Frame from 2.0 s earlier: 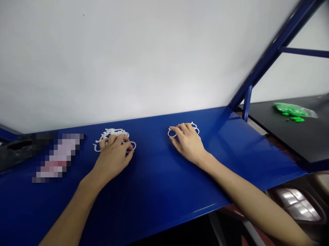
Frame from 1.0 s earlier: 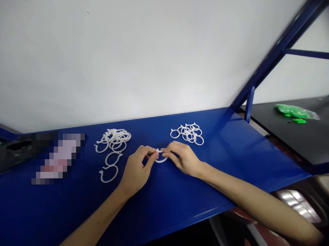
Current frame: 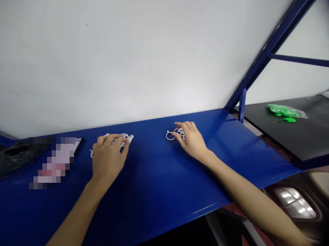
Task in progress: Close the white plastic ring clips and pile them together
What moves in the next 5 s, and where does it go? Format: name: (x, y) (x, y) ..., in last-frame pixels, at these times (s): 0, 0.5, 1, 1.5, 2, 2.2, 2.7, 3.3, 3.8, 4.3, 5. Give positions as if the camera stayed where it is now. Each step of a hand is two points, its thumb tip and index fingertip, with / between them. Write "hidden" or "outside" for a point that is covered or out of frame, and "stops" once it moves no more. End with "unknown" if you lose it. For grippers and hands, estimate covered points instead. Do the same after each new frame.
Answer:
white plastic ring clip: (126, 139) (156, 148) (155, 153) (155, 154) hidden hidden hidden hidden hidden hidden hidden
white plastic ring clip: hidden (139, 140) (139, 140) (139, 140) (139, 144) (149, 146) (154, 150) (156, 154) (156, 156) hidden hidden
white plastic ring clip: (107, 177) (107, 177) (107, 177) (107, 177) (107, 177) (107, 177) (107, 177) (107, 177) (107, 177) (107, 177) (151, 153)
left hand: (128, 142)/(127, 140) (155, 157)/(158, 155) (150, 149)/(150, 149) (151, 151)/(152, 151) (140, 149)/(142, 148) (146, 150)/(147, 150) (151, 151)/(150, 150) (152, 151)/(152, 152) (154, 153)/(154, 156) (112, 160)/(110, 158) (149, 150)/(144, 147)
right hand: (173, 133)/(174, 124) (160, 150)/(158, 142) (158, 153)/(157, 150) (159, 155)/(155, 151) (178, 129)/(175, 121) (172, 134)/(168, 125) (158, 151)/(158, 147) (160, 153)/(158, 153) (161, 156)/(158, 158) (180, 128)/(178, 124) (159, 153)/(157, 147)

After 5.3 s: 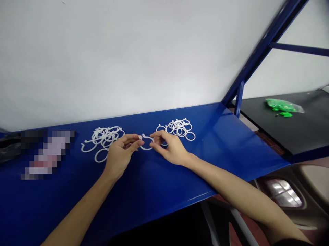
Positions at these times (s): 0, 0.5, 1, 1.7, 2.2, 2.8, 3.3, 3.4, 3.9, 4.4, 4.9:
white plastic ring clip: (147, 143) (146, 148) (171, 130) hidden hidden hidden hidden hidden hidden hidden hidden
white plastic ring clip: (102, 155) (102, 155) (108, 153) (116, 151) (140, 152) (144, 153) hidden hidden hidden hidden hidden
white plastic ring clip: hidden hidden hidden hidden (112, 143) (112, 143) (112, 143) (114, 143) (133, 140) (142, 144) (143, 149)
left hand: (144, 141)/(139, 137) (144, 146)/(140, 146) (121, 141)/(125, 136) (122, 149)/(122, 143) (141, 145)/(137, 141) (142, 148)/(143, 151) (123, 144)/(118, 142) (120, 146)/(118, 147) (136, 148)/(137, 150) (139, 148)/(140, 146) (141, 147)/(144, 148)
right hand: (151, 144)/(151, 137) (152, 147)/(149, 149) (167, 128)/(165, 128) (160, 135)/(157, 132) (147, 154)/(146, 149) (149, 153)/(148, 155) (168, 127)/(166, 126) (171, 126)/(169, 122) (151, 146)/(149, 138) (151, 145)/(151, 146) (150, 149)/(148, 149)

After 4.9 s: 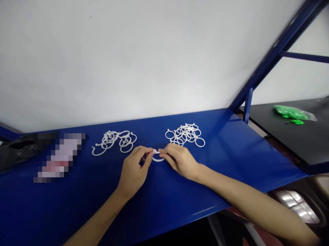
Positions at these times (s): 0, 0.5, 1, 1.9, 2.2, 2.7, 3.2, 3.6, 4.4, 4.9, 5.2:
white plastic ring clip: (158, 155) (161, 159) (163, 152) (172, 137) hidden hidden hidden hidden hidden hidden hidden
white plastic ring clip: (126, 146) (126, 146) (126, 146) (127, 147) (127, 147) (156, 147) (158, 149) (158, 155) (185, 132) hidden hidden
white plastic ring clip: hidden hidden hidden hidden hidden hidden hidden hidden hidden (134, 141) (150, 147)
left hand: (152, 152)/(154, 153) (154, 156)/(156, 159) (157, 154)/(157, 154) (141, 147)/(139, 142) (131, 150)/(129, 152) (155, 157)/(157, 156) (152, 149)/(153, 146) (154, 151)/(155, 154) (129, 147)/(127, 143) (135, 146)/(134, 147) (152, 155)/(153, 155)
right hand: (161, 155)/(158, 155) (162, 157)/(160, 158) (164, 148)/(163, 149) (172, 135)/(168, 134) (179, 129)/(178, 124) (159, 153)/(158, 145) (162, 151)/(160, 147) (162, 155)/(159, 157) (180, 129)/(178, 129) (169, 142)/(165, 137) (158, 158)/(155, 150)

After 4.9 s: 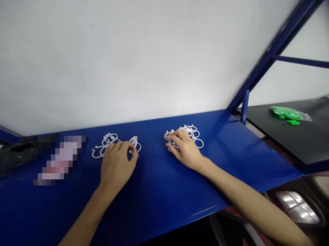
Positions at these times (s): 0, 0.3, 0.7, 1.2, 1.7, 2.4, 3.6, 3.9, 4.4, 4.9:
white plastic ring clip: (134, 143) (150, 148) (156, 150) (155, 158) (159, 152) hidden hidden hidden hidden hidden
white plastic ring clip: (135, 141) (134, 143) (138, 143) (138, 143) (138, 143) (140, 143) (156, 156) (156, 158) (157, 159) (187, 127)
left hand: (135, 148)/(134, 149) (152, 156)/(153, 157) (152, 154)/(149, 152) (153, 153)/(152, 156) (152, 153)/(151, 151) (141, 148)/(142, 146) (153, 152)/(153, 155) (153, 154)/(153, 157) (153, 154)/(153, 158) (140, 152)/(137, 151)
right hand: (168, 144)/(165, 138) (158, 160)/(155, 151) (160, 152)/(161, 153) (159, 159)/(159, 161) (163, 152)/(159, 152) (175, 133)/(174, 128) (161, 156)/(160, 157) (161, 157)/(160, 159) (161, 159)/(157, 160) (184, 125)/(183, 125)

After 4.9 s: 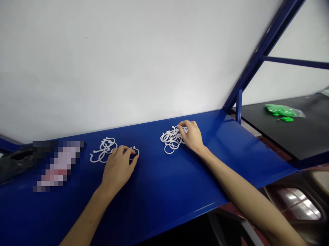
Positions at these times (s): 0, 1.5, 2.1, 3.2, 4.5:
white plastic ring clip: (182, 128) (171, 125) stops
white plastic ring clip: (134, 152) (152, 160) (162, 143) hidden hidden
white plastic ring clip: hidden (107, 146) (107, 146) (151, 150) (167, 139)
white plastic ring clip: (105, 156) (105, 156) (105, 156) (123, 168) hidden
left hand: (137, 155)/(135, 154) (149, 157)/(150, 161) (139, 149)/(142, 145) (151, 160)/(153, 160) (135, 158)/(144, 152)
right hand: (179, 126)/(179, 126) (156, 158)/(154, 162) (165, 141)/(161, 140) (153, 158)/(154, 155) (169, 138)/(164, 136)

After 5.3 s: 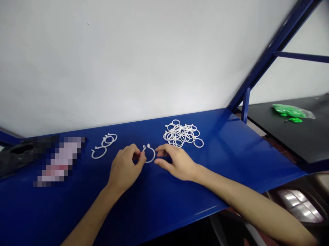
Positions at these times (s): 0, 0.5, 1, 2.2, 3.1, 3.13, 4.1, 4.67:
white plastic ring clip: (149, 154) (155, 156) (158, 153) hidden hidden hidden hidden hidden
white plastic ring clip: (107, 141) (107, 141) (107, 141) (154, 148) (155, 157) (155, 157) hidden hidden
white plastic ring clip: (112, 137) (112, 137) (112, 137) (112, 137) (112, 137) (112, 137) (118, 144) (156, 148)
left hand: (143, 152)/(138, 158) (151, 153)/(151, 155) (154, 155)/(154, 153) (154, 157)/(155, 158) (152, 153)/(152, 157) (152, 154)/(152, 157) (123, 145)/(121, 145) (156, 160)/(159, 160)
right hand: (155, 160)/(157, 152) (160, 157)/(155, 157) (162, 151)/(157, 151) (158, 156)/(158, 149) (161, 158)/(157, 160) (160, 159)/(158, 161) (185, 127)/(183, 123) (159, 155)/(159, 154)

